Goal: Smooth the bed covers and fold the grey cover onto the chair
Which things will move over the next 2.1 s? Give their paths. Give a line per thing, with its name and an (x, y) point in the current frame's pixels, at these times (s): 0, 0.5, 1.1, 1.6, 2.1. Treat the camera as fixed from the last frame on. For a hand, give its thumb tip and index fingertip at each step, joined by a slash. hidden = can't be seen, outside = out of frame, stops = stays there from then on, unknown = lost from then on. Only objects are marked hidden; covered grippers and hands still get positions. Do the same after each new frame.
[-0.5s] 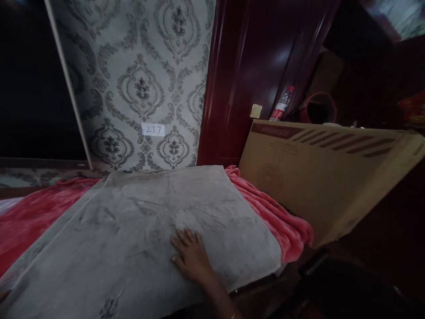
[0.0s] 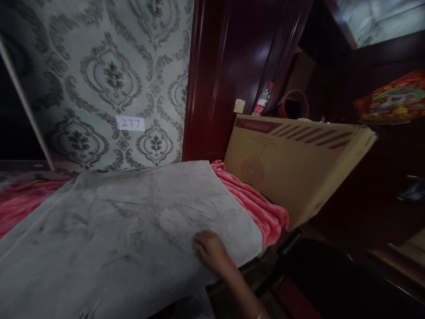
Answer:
right hand: (195, 246)/(189, 238) (213, 210)/(215, 200) (231, 211)/(235, 204) (231, 214)/(235, 206) (231, 215)/(235, 208)

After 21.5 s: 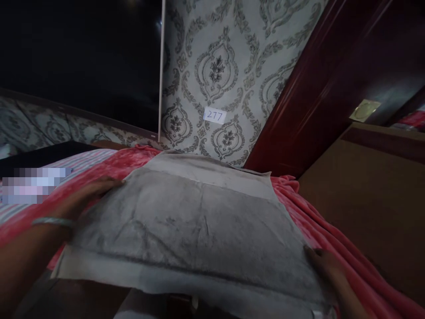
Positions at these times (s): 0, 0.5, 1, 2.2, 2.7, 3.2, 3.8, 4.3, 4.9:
grey plush cover: (198, 226) (198, 223) (201, 218) (199, 217) stops
right hand: (303, 246)/(310, 255) (293, 218)/(291, 225) (257, 199)/(252, 195) (202, 185)/(203, 184) (204, 183)/(202, 182) (235, 198)/(236, 189) (253, 208)/(254, 200) (292, 242)/(295, 233) (224, 243)/(225, 225)

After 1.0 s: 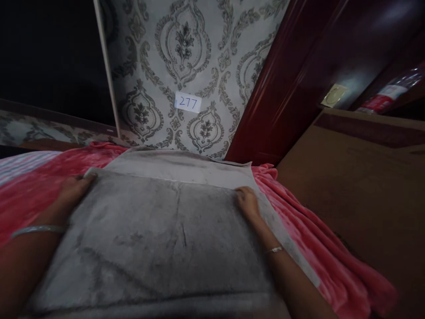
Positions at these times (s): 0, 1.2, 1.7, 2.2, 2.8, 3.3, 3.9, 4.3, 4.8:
right hand: (238, 195)/(233, 191) (178, 186)/(180, 184) (181, 183)/(179, 183) (215, 196)/(217, 186) (235, 204)/(236, 195) (274, 235)/(275, 224) (204, 253)/(205, 230) (250, 261)/(252, 242) (192, 212)/(187, 199)

